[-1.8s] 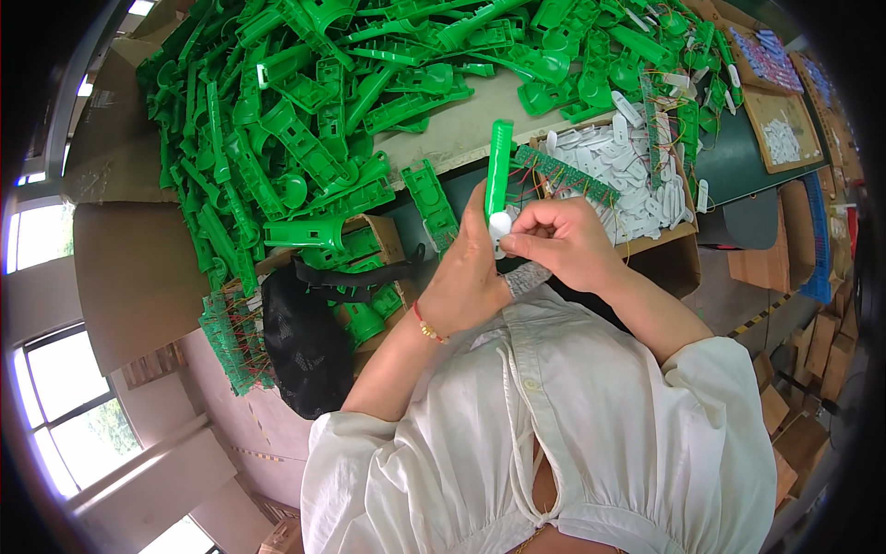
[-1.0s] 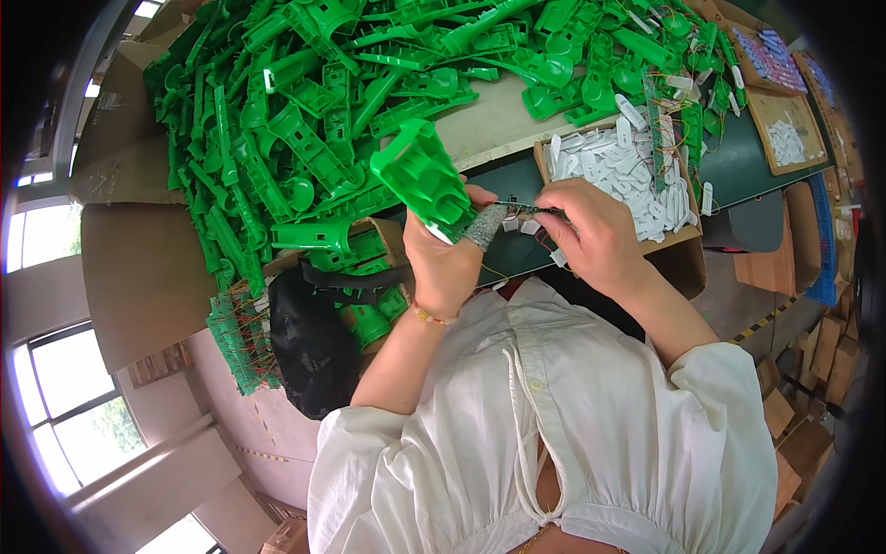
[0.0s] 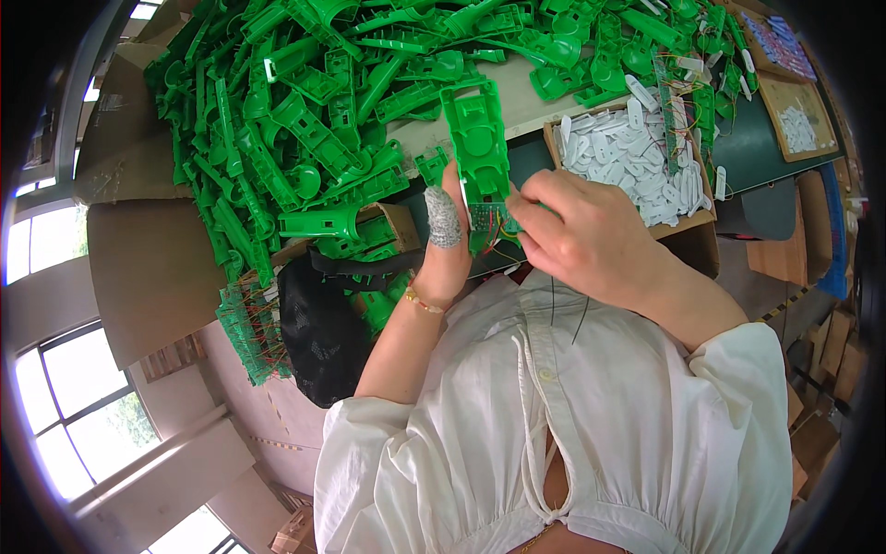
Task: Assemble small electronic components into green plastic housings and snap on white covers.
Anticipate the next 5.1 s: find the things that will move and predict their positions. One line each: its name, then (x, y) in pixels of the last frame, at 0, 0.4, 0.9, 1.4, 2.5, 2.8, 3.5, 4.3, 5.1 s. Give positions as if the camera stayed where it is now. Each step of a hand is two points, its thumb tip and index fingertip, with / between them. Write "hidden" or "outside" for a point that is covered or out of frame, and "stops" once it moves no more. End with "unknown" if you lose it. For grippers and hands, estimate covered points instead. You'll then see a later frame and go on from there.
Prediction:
green plastic housing: (480, 159) (483, 169) (484, 174) (476, 152) (500, 164) (495, 160) (524, 178) (518, 198) (713, 293)
green plastic housing: (432, 168) (432, 168) (432, 168) (432, 168) (432, 168) (432, 168) (432, 168) (455, 200) (686, 310)
short circuit board strip with wires: (504, 217) (502, 218) (509, 208) hidden (591, 146) stops
white oval cover: (465, 198) (466, 202) hidden hidden (481, 193) (481, 208) hidden hidden hidden
left hand: (445, 185)/(484, 146) (442, 188)/(488, 152) (488, 200)/(497, 176) (478, 170)/(491, 158) (484, 189)/(516, 161) (480, 192)/(511, 165) (442, 210)/(410, 168) (462, 212)/(467, 184) (327, 213)/(297, 210)
right hand: (543, 231)/(525, 204) (544, 227)/(525, 201) (530, 222)/(515, 198) (539, 172)/(539, 139) (525, 203)/(513, 174) (523, 205)/(508, 175) (548, 162)/(514, 152) (525, 187)/(497, 175) (707, 333)/(694, 269)

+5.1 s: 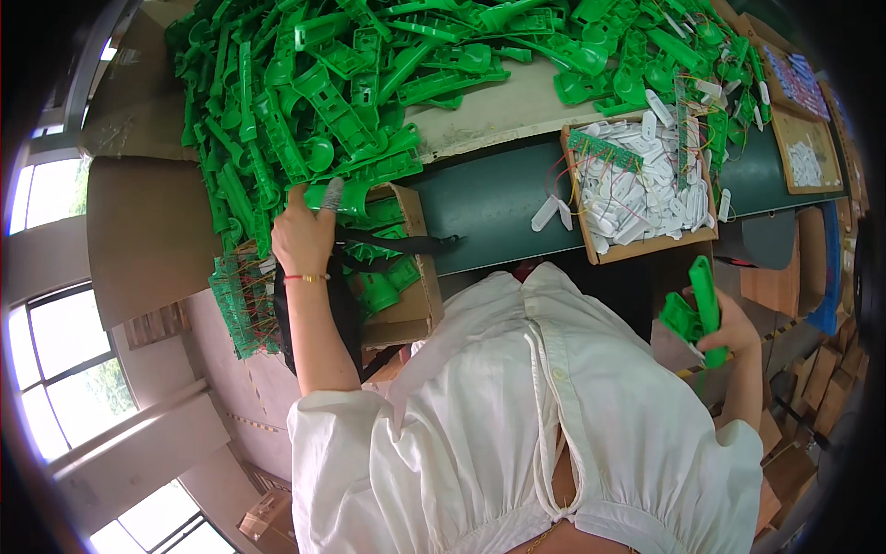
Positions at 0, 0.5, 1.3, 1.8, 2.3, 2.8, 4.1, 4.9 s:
green plastic housing: (707, 307) (658, 264) hidden hidden hidden hidden hidden hidden
green plastic housing: (332, 198) (325, 199) (297, 179) (389, 164) (468, 160) (501, 169) (582, 105) (547, 128)
left hand: (335, 189)/(304, 184) (328, 192)/(281, 199) (305, 193)/(274, 158) (405, 186)/(364, 126) (501, 201)/(493, 167) (517, 214)/(509, 180) (586, 177)/(588, 129) (583, 196)/(551, 132)
right hand: (698, 345)/(690, 283) (645, 278)/(659, 256) (670, 296)/(671, 290) (506, 230)/(491, 174) (510, 249)/(508, 214) (660, 130)/(650, 117) (643, 166)/(639, 145) (594, 161)/(592, 149)

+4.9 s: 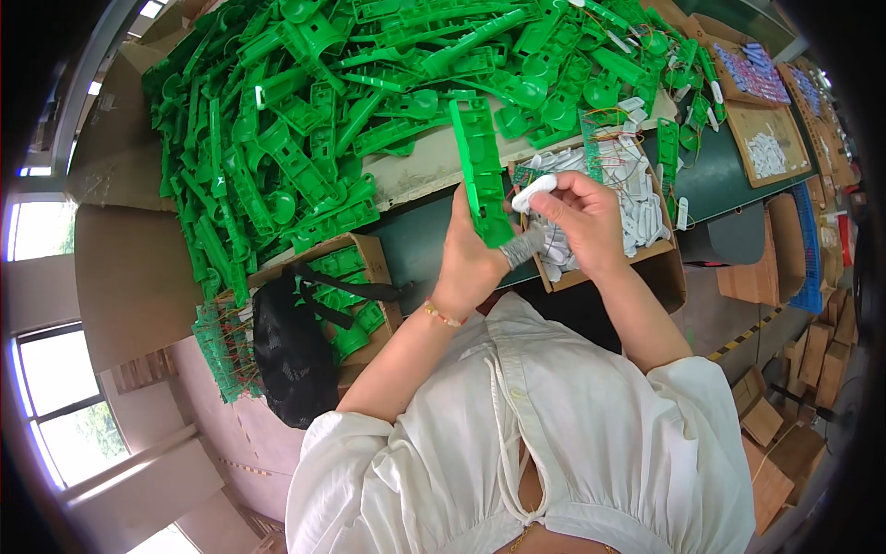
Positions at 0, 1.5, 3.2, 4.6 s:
green plastic housing: (482, 172) (476, 173) (431, 172) (456, 190)
short circuit board strip with wires: (532, 177) (492, 192) (452, 217) (493, 227)
white oval cover: (534, 193) (446, 233) hidden (437, 211)
left hand: (528, 231)/(492, 171) (470, 208)/(460, 189) (388, 197)/(442, 176) (446, 211)/(465, 194)
right hand: (534, 195)/(532, 184) (520, 208)/(514, 197) (470, 233)/(467, 209) (478, 241)/(476, 217)

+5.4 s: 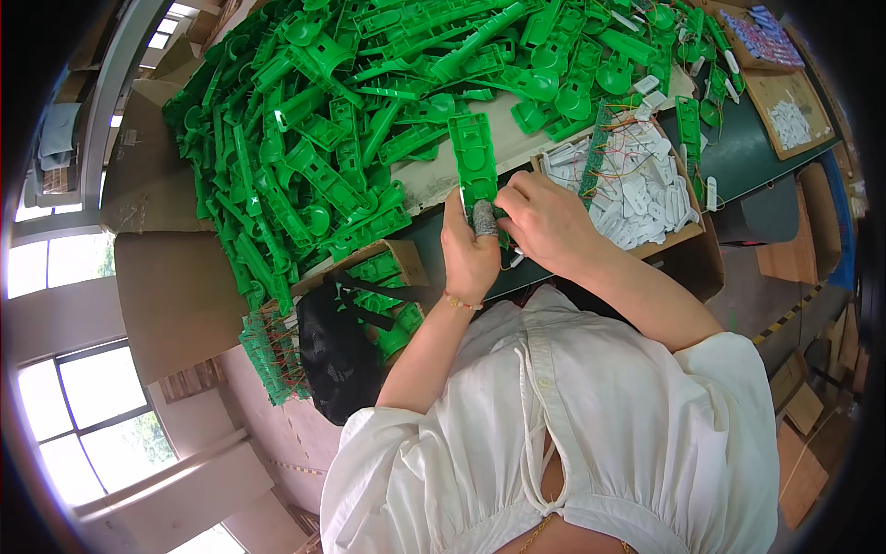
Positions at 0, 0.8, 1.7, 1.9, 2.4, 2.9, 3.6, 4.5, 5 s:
green plastic housing: (478, 173) (461, 172) (461, 202) (466, 201) (464, 213) (425, 222) (441, 234) stops
green plastic housing: hidden hidden hidden hidden hidden hidden (373, 215) (401, 196) (378, 179)
short circuit board strip with wires: (500, 215) (564, 174) (564, 174) (564, 174) (564, 174) (544, 184) (649, 124) (660, 129) (660, 129)
long circuit board strip with wires: (595, 151) (595, 151) (595, 151) (595, 151) (595, 151) (620, 153) (637, 155) stops
left hand: (484, 214)/(475, 184) (496, 226)/(492, 181) (457, 217)/(483, 183) (475, 222)/(479, 186) (467, 222)/(481, 201) (457, 240)/(417, 204) (359, 227)/(360, 204) (382, 215)/(373, 188) (377, 187)/(387, 174)
right hand: (509, 219)/(508, 202) (506, 217)/(490, 197) (506, 232)/(509, 195) (504, 238)/(497, 212) (495, 243)/(490, 214) (545, 184)/(544, 169) (660, 120)/(648, 96) (587, 184)/(571, 163) (535, 230)/(530, 205)

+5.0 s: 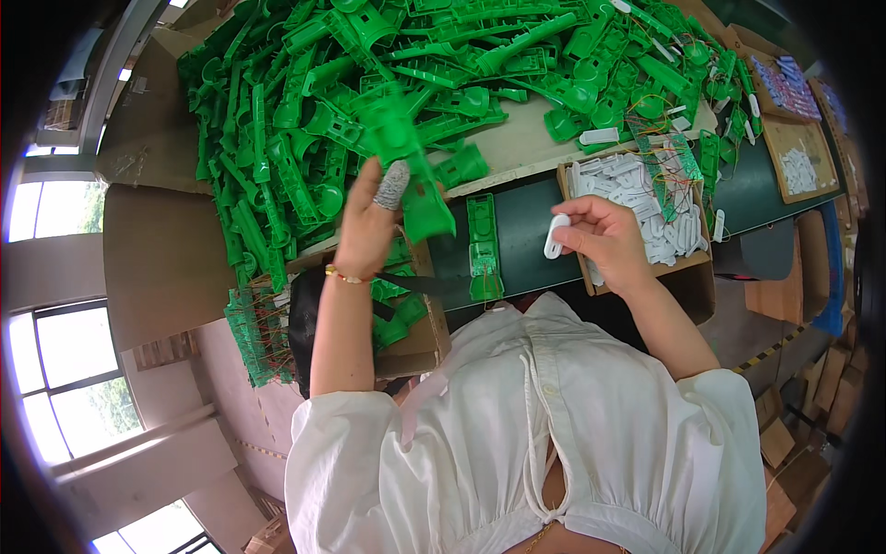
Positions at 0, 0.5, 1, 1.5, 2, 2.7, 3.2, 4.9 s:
green plastic housing: (404, 159) (476, 207) (530, 211) (549, 207) (552, 208) (552, 215) (492, 212) (501, 174)
short circuit board strip with wires: (685, 157) (685, 157) (685, 157) (685, 157) (685, 157) (685, 157) (685, 157) (530, 226)
white oval cover: (556, 235) (560, 236) (539, 249) (550, 246) (555, 251) (544, 253) (475, 219) (490, 211)
left hand: (403, 167)/(413, 156) (435, 201)/(507, 177) (527, 277)/(501, 183) (545, 260)/(462, 191) (531, 265)/(472, 192) (531, 267)/(534, 207) (484, 227)/(505, 219) (478, 189)/(529, 185)
right hand: (557, 234)/(554, 209) (562, 230)/(565, 202) (546, 245)/(551, 224) (562, 240)/(567, 225) (564, 249)/(571, 233) (559, 243)/(560, 239) (701, 158)/(706, 152) (546, 240)/(541, 211)

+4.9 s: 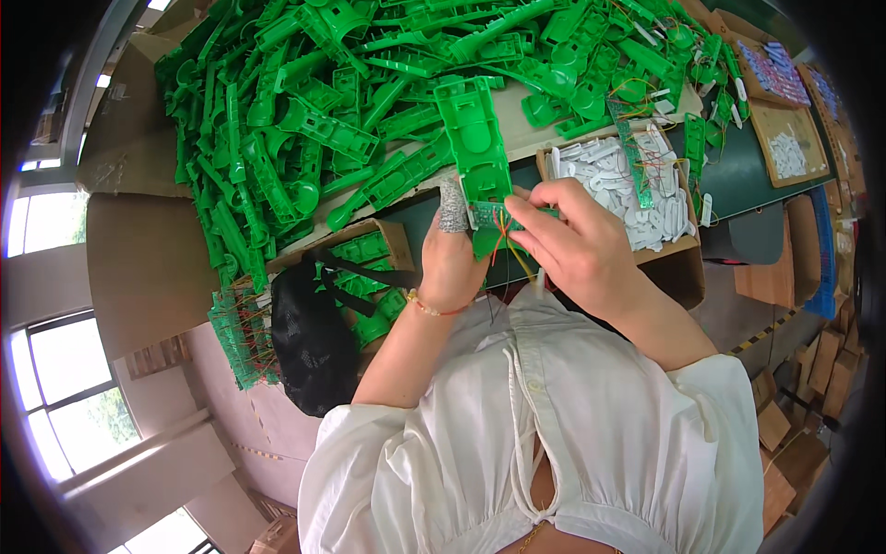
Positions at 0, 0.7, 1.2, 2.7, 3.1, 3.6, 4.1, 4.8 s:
green plastic housing: (478, 163) (496, 178) (485, 182) (519, 162) (536, 178) (555, 192) (521, 185) (525, 198)
white oval cover: (467, 202) (476, 204) hidden (487, 217) (503, 233) (514, 240) (498, 225) (522, 238)
left hand: (453, 180)/(507, 174) (486, 205)/(501, 179) (479, 202)/(489, 188) (507, 231)/(490, 162) (517, 256)/(504, 174) (530, 256)/(521, 191) (495, 208)/(522, 175) (514, 263)/(502, 187)
right hand: (526, 230)/(519, 200) (524, 241)/(519, 211) (510, 221)/(513, 203) (520, 229)/(510, 192) (530, 245)/(517, 201) (531, 250)/(528, 211) (538, 235)/(517, 198) (538, 209)/(507, 190)

